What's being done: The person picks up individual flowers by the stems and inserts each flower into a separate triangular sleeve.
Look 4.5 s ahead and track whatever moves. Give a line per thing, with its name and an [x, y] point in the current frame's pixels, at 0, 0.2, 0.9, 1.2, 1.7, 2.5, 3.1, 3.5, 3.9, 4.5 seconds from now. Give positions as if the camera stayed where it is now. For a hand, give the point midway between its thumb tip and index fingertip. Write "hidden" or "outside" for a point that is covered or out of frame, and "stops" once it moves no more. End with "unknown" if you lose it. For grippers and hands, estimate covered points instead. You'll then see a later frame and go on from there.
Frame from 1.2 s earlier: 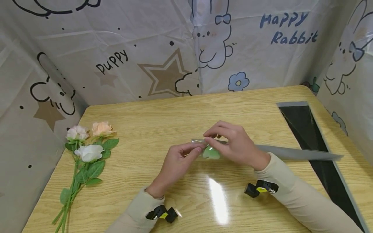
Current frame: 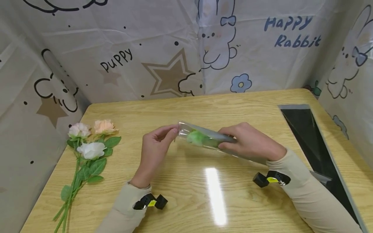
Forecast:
green rose in gray sleeve: [227, 140] [217, 138] [192, 137] [194, 134] [180, 159] [181, 162] [187, 167] stops
black triangular sleeve: [314, 146] [314, 146] [314, 146] [314, 146] [314, 146] [314, 146] [314, 146] [314, 146] [314, 146] [293, 116]
left hand: [175, 128] [167, 124] [156, 119] [157, 120] [160, 122] [164, 124] stops
right hand: [212, 144] [211, 136] [209, 104] [208, 96] [189, 123] [191, 136] [219, 124] [249, 112] [270, 107] [288, 122]

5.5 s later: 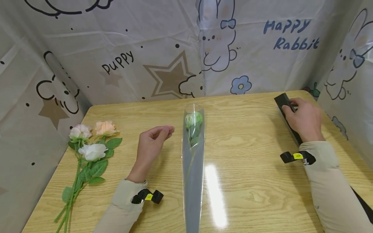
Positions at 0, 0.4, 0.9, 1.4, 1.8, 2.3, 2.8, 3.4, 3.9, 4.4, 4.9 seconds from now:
black triangular sleeve: [294, 131] [332, 163] [281, 140] [259, 145] [255, 151] [254, 151] [252, 151] [253, 150] [256, 152] [255, 151] [253, 154]
left hand: [168, 128] [169, 129] [177, 134] [191, 142] [195, 146] [195, 149] [196, 152] [195, 150] [192, 151] [192, 150] [197, 155]
right hand: [279, 103] [256, 104] [223, 122] [206, 142] [200, 152] [198, 152] [197, 153] [200, 150] [202, 148] [202, 148] [196, 158]

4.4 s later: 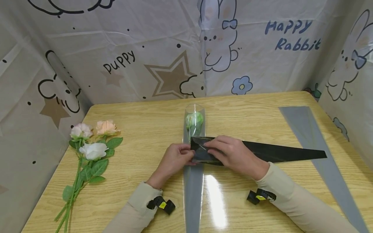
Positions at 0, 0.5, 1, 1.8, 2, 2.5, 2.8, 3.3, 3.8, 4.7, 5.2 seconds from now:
left hand: [192, 150] [197, 155] [198, 158] [198, 156] [196, 152] [180, 141] [163, 132] [129, 126] [98, 126] [80, 155] [89, 158]
right hand: [202, 148] [197, 158] [197, 157] [200, 154] stops

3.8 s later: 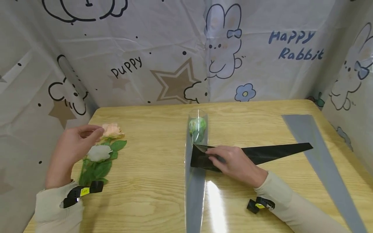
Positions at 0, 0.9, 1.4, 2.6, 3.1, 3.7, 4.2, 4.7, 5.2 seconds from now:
pale pink rose: [87, 141] [87, 141] [87, 141] [87, 141] [87, 141] [86, 139] [84, 136] [77, 127] [89, 118]
left hand: [104, 128] [85, 157] [94, 160] [94, 157] [88, 152] [87, 152] [79, 147] [78, 139] [84, 132]

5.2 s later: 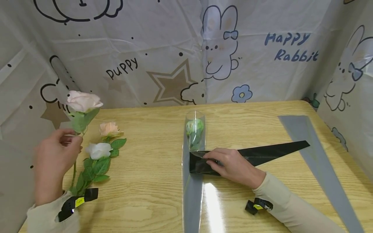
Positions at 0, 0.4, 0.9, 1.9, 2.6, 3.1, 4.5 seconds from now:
pale pink rose: [82, 121] [91, 120] [104, 123] [114, 122] [119, 122] [103, 121] [145, 131]
left hand: [78, 135] [87, 132] [105, 132] [119, 127] [126, 125] [111, 120] [151, 130]

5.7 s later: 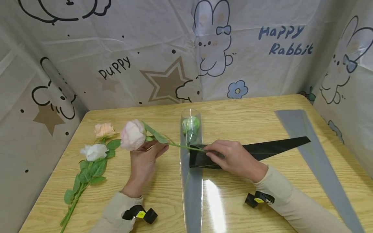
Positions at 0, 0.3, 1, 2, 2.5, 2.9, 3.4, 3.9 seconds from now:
black triangular sleeve: [253, 151] [253, 151] [252, 150] [255, 144] [252, 143] [250, 146] [249, 149] [252, 148]
pale pink rose: [150, 137] [157, 142] [170, 152] [174, 160] [180, 167] [181, 168] [183, 169] [184, 173]
left hand: [159, 137] [165, 141] [178, 149] [179, 159] [182, 163] unknown

